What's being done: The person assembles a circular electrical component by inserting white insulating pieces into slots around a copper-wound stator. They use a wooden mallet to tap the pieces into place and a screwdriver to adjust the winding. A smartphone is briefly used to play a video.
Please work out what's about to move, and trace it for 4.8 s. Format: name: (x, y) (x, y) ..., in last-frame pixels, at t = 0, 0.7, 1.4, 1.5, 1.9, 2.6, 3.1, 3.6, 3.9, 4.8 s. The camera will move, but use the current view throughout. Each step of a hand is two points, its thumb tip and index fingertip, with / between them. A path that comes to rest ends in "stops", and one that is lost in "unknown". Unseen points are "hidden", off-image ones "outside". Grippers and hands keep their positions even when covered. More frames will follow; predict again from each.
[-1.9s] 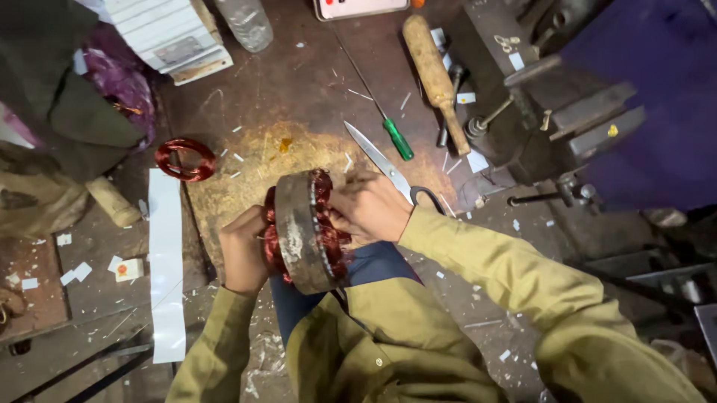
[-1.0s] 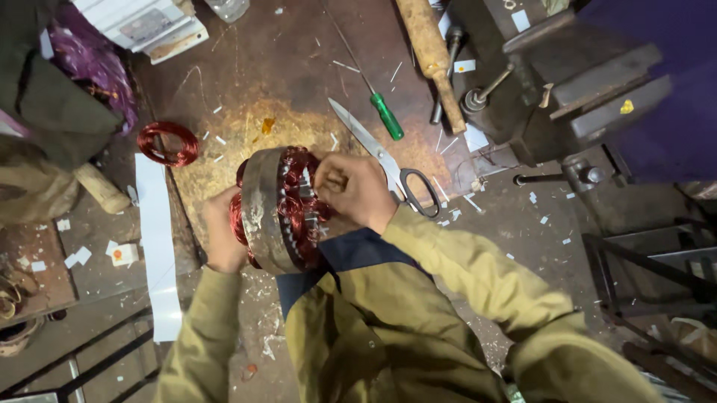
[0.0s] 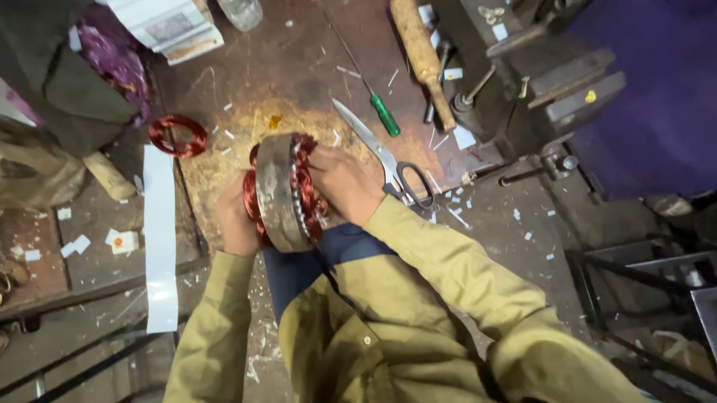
copper-wound stator: (283, 193) (287, 194) (279, 211) (279, 213) (276, 209) (276, 213) (269, 217) (260, 232) (260, 230) (275, 208)
left hand: (266, 188)/(265, 174) (270, 203)/(255, 183) (240, 204)/(253, 193) (250, 205)/(253, 193) (267, 212)/(259, 195) (264, 211)/(264, 196) (250, 217)/(251, 199) (245, 232)/(239, 228) (257, 207)/(255, 192) (263, 216)/(254, 196)
right hand: (308, 191)/(304, 183) (304, 201)/(296, 185) (316, 204)/(317, 191) (309, 202)/(305, 178) (313, 200)/(313, 187) (319, 195)/(325, 180) (315, 199)/(312, 187) (311, 207)/(318, 198) (310, 206)/(320, 200) (305, 214)/(306, 193)

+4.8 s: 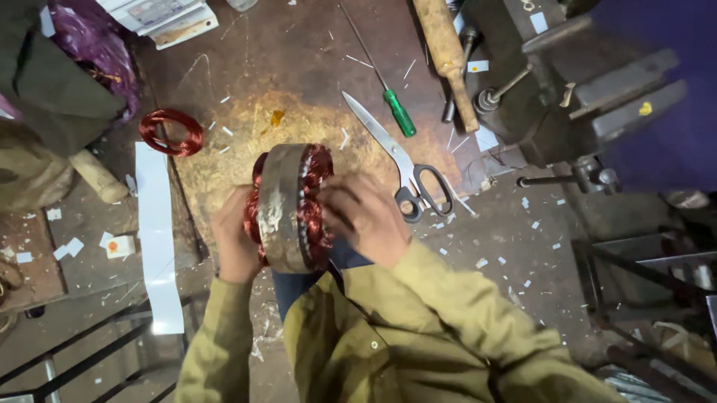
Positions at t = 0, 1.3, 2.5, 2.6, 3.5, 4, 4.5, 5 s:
copper-wound stator: (288, 208) (293, 203) (286, 205) (287, 208) (277, 187) (288, 191) (285, 182) (275, 199)
left hand: (276, 214)/(265, 192) (270, 200)/(273, 204) (274, 202)/(268, 192) (272, 197)/(266, 190) (264, 195)/(261, 186) (269, 188)/(269, 172) (260, 184)/(255, 174) (259, 205)/(259, 190)
right hand: (321, 216)/(323, 195) (342, 233)/(332, 222) (332, 203)/(334, 189) (332, 201)/(333, 186) (321, 195)/(307, 172) (332, 199)/(333, 184) (327, 183)/(336, 169) (324, 196)/(327, 182)

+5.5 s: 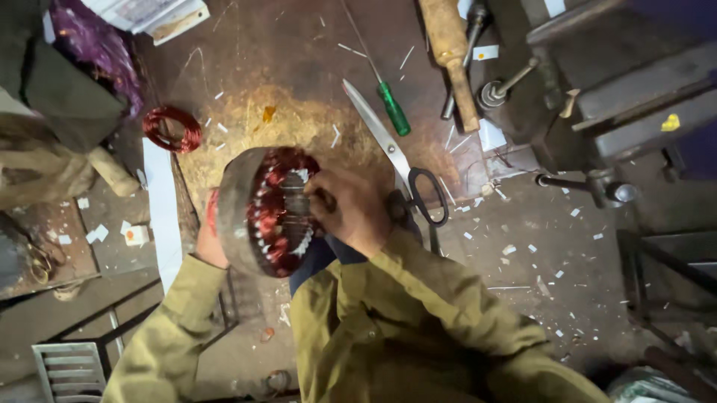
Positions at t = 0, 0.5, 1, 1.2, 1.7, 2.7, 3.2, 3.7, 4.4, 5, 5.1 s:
copper-wound stator: (263, 210) (269, 214) (273, 216) (276, 216) (275, 221) (274, 223) (286, 208) (290, 199) (294, 203) (289, 208) (288, 204)
left hand: (253, 214)/(248, 193) (252, 208)/(252, 205) (255, 219)/(252, 214) (258, 204)/(251, 208) (269, 195)/(270, 172) (263, 197)/(266, 180) (235, 202)/(249, 183) (277, 195)/(273, 174) (288, 211)/(283, 190) (285, 205)/(275, 186) (284, 207)/(275, 190)
right hand: (313, 198)/(314, 189) (319, 205)/(322, 192) (321, 204)/(321, 192) (321, 204)/(321, 193) (324, 201)/(332, 195) (321, 199)/(333, 190) (332, 228)/(329, 203) (330, 205)/(319, 180) (335, 218)/(334, 201) (327, 203)/(328, 186) (322, 203)/(320, 187)

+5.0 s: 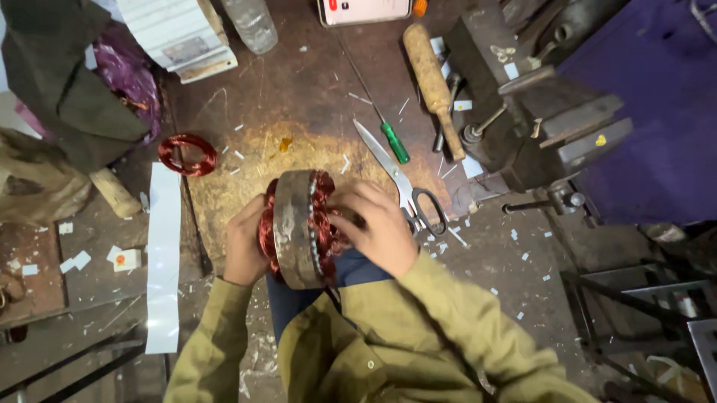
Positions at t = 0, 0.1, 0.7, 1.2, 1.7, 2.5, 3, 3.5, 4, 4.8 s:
copper-wound stator: (297, 229) (295, 226) (286, 232) (280, 240) (272, 247) (280, 250) (293, 226) (292, 224) (292, 231) (287, 224)
left hand: (289, 230)/(282, 211) (289, 231)/(284, 213) (274, 238)/(271, 222) (258, 245)/(260, 237) (250, 253)/(248, 249) (267, 226)/(271, 220) (276, 231)/(274, 213) (278, 224)/(276, 210) (273, 226)/(274, 208) (276, 235)/(273, 221)
right hand: (336, 222)/(337, 207) (327, 226)/(326, 211) (330, 226)/(327, 213) (329, 231)/(329, 221) (322, 228)/(331, 223) (326, 224)/(334, 216) (326, 229)/(327, 216) (329, 233)/(327, 222) (334, 225)/(334, 213) (334, 234)/(338, 222)

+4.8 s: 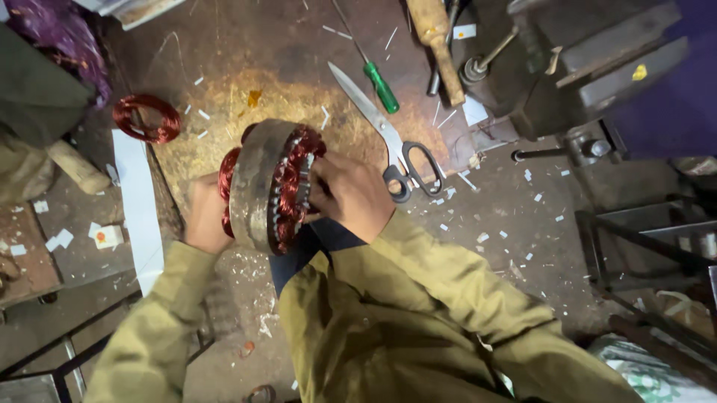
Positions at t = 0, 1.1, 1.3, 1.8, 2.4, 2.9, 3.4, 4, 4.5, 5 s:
copper-wound stator: (268, 186) (285, 179) (285, 177) (278, 176) (252, 179) (257, 183) (275, 174) (278, 177) (298, 164) (334, 156)
green-handled screwdriver: (362, 52) (380, 92) (461, 125) (470, 153) (383, 199) (383, 202) (406, 204) (412, 211) (387, 201) (460, 184)
left hand: (259, 198)/(254, 183) (264, 167)/(262, 137) (274, 173)/(265, 140) (274, 174)/(269, 142) (236, 178)/(235, 150) (242, 183)/(234, 152) (258, 175)/(249, 147) (262, 171)/(257, 143) (285, 154)/(286, 141) (301, 148)/(302, 128)
right hand: (319, 195)/(322, 181) (406, 125)/(424, 103) (482, 194)/(477, 176) (500, 225)/(497, 201) (421, 226)/(402, 201) (464, 231)/(404, 203) (474, 248)/(437, 211) (507, 242)/(441, 213) (463, 232)/(414, 203) (494, 200)/(489, 177)

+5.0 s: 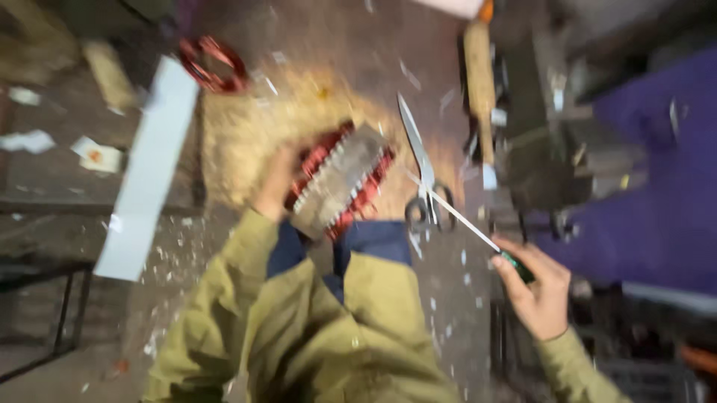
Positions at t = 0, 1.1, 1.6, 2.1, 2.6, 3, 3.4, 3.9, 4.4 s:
copper-wound stator: (341, 180) (346, 181) (346, 189) (340, 192) stops
green-handled screwdriver: (475, 231) (373, 66) stops
left hand: (314, 162)/(321, 146) (335, 164)/(332, 132) (337, 169)/(337, 136) (336, 175)/(335, 140) stops
right hand: (490, 253)/(493, 234) (396, 21)/outside (405, 28)/(421, 16) (405, 29)/(421, 24) (406, 29)/(421, 28) (431, 22)/(451, 3) (424, 25)/(449, 6) (427, 22)/(451, 5) (410, 18)/outside

